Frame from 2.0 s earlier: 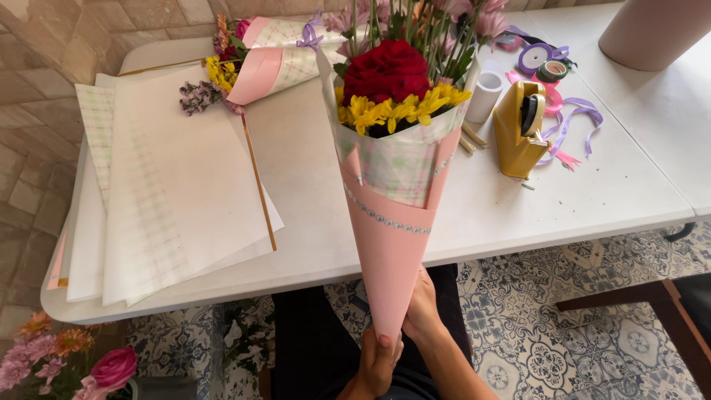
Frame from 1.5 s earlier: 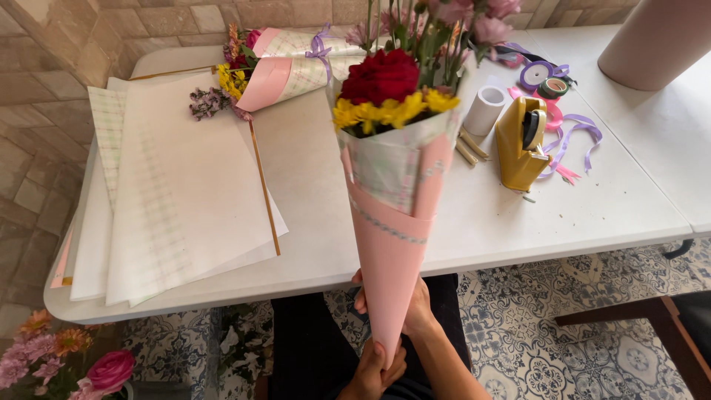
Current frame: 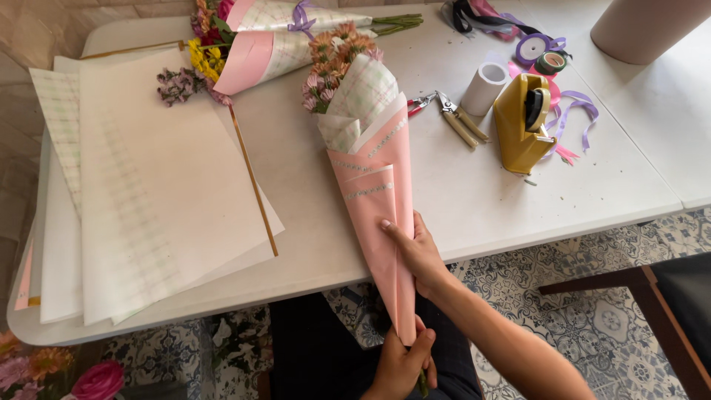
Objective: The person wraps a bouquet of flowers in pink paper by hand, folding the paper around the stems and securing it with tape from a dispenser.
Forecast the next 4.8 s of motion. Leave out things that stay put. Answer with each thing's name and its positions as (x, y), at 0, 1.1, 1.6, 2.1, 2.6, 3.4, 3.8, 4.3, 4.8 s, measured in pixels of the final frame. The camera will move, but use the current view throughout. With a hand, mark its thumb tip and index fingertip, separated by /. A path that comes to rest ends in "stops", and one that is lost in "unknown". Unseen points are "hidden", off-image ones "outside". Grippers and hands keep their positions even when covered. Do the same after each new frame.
flower bouquet in pink paper cone with silver trim: (369, 178) (352, 174) (362, 176) (357, 174) (353, 173) (361, 170) stops
left hand: (433, 331)/(425, 334) (385, 252)/(364, 215) (376, 249)/(344, 211) (355, 251)/(320, 227) (392, 243)/(366, 203) (400, 238)/(375, 197) (398, 242)/(375, 200) (398, 243)/(377, 197) (368, 225)/(383, 194)
right hand: (385, 220)/(389, 213) (389, 237)/(375, 208) (381, 241)/(382, 200) (369, 260)/(393, 196) (396, 251)/(392, 210) (543, 131)/(544, 135) (555, 119)/(551, 131) (541, 151)/(534, 160) (416, 219)/(405, 222)

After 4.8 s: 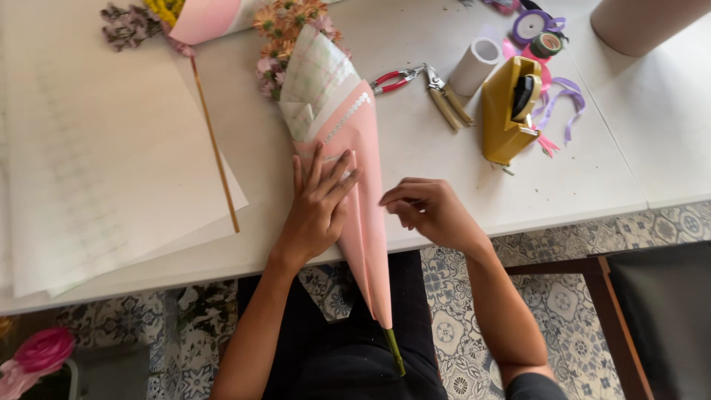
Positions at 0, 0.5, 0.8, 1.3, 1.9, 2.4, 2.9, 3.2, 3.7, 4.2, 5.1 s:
left hand: (342, 203)/(361, 171) (365, 211)/(366, 170) (363, 211)/(367, 171) (354, 214)/(356, 160) (352, 206)/(358, 168) (355, 212)/(354, 181) (362, 215)/(358, 165) (362, 216)/(360, 161) (361, 217)/(360, 162) (399, 200)/(388, 157) (408, 168)/(421, 158)
right hand: (392, 201)/(381, 204) (365, 207)/(357, 212) (365, 208)/(364, 210) (372, 219)/(344, 185) (373, 208)/(353, 184) (373, 205)/(354, 177) (373, 209)/(352, 174) (373, 213)/(358, 175) (378, 210)/(398, 182) (538, 117)/(535, 126) (536, 135)/(530, 143)

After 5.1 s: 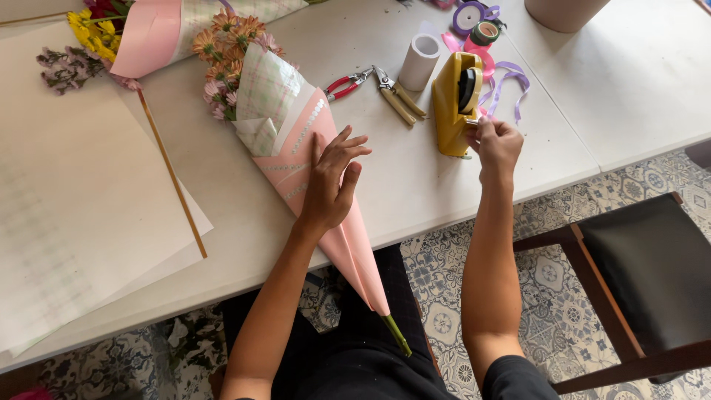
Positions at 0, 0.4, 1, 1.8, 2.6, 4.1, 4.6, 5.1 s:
left hand: (359, 165)/(373, 153) (356, 164)/(369, 153) (365, 163)/(372, 157) (363, 163)/(372, 157) (351, 151)/(365, 137) (400, 170)/(407, 155) (469, 127)/(482, 114) (448, 137)/(461, 87)
right hand: (483, 117)/(480, 125) (469, 137)/(469, 143) (354, 254)/(349, 255) (353, 264)/(355, 245) (374, 228)/(382, 211) (478, 109)/(477, 117) (482, 119)/(480, 126) (482, 139)/(482, 144)

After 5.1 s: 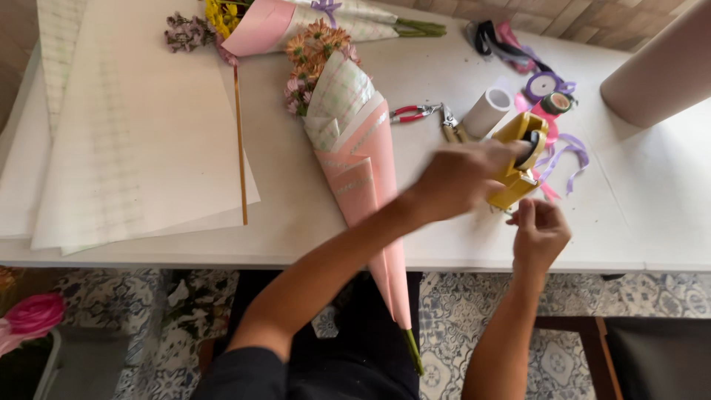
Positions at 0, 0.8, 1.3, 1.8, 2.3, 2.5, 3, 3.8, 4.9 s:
left hand: (496, 185)/(523, 143) (366, 195)/(366, 192) (366, 193)/(373, 182) (367, 197)/(371, 187) (371, 208)/(374, 184) (372, 207)/(376, 184) (373, 208)/(376, 183) (458, 225)/(457, 240) (525, 247)/(534, 262)
right hand: (527, 198)/(526, 203) (386, 178)/(368, 154) (379, 180)/(363, 149) (388, 185)/(401, 157) (389, 220)/(379, 215) (385, 218)/(385, 213) (441, 183)/(442, 181) (452, 239)/(458, 239) (619, 273)/(594, 271)

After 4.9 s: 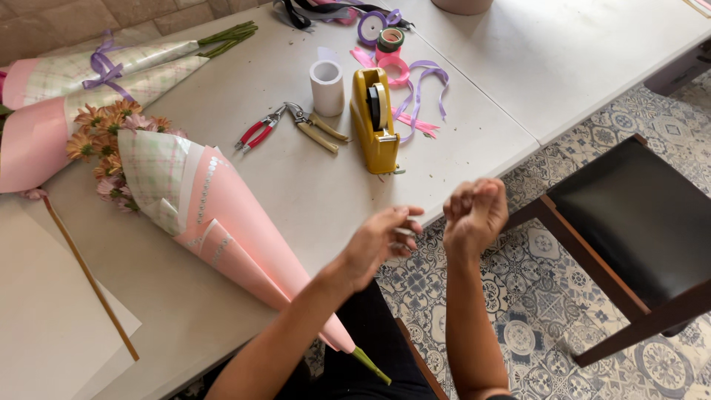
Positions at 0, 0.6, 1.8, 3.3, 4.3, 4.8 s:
flower bouquet in pink paper cone with silver trim: (213, 211) (213, 211) (213, 211) (223, 216) (233, 209) (210, 219)
left hand: (404, 210)/(425, 214) (377, 154)/(379, 121) (386, 164)/(382, 133) (175, 177)/(172, 164) (193, 269)/(164, 260) (189, 225)/(186, 187)
right hand: (494, 183)/(474, 193) (401, 120)/(396, 129) (389, 171)/(393, 171) (196, 184)/(197, 168) (345, 344)/(352, 308) (344, 338)/(349, 325)

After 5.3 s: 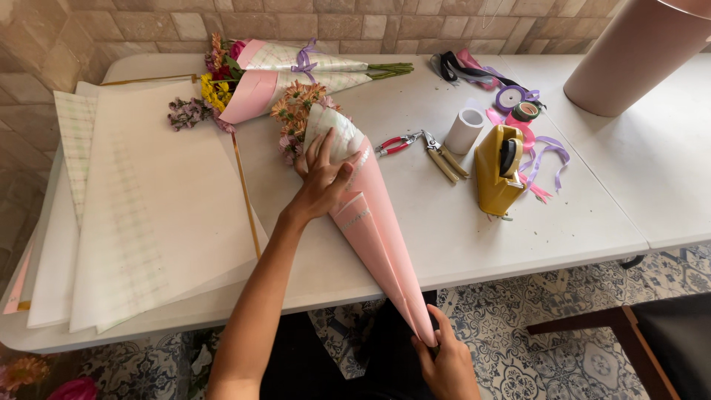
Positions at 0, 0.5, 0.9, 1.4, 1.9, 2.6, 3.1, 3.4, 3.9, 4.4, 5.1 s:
flower bouquet in pink paper cone with silver trim: (351, 191) (353, 192) (352, 190) (379, 182) (384, 172) (404, 170) (399, 180) (414, 170) (412, 170) (427, 172) (430, 174)
left hand: (349, 166)/(362, 153) (358, 184)/(352, 160) (357, 186)/(358, 170) (319, 226)/(320, 223) (358, 218)/(378, 191) (368, 221)/(401, 212) (388, 246)/(398, 215) (396, 235)/(401, 203) (382, 221)/(399, 197) (396, 219)/(398, 215) (375, 195)/(409, 190)
right hand: (417, 340)/(429, 307) (414, 340)/(427, 308) (415, 342)/(427, 308) (414, 346)/(424, 340) (381, 338)/(390, 347) (396, 324)/(407, 348) (383, 331)/(395, 359) (371, 338)/(397, 354) (379, 332)/(402, 351) (378, 336)/(403, 352) (382, 337)/(402, 356)

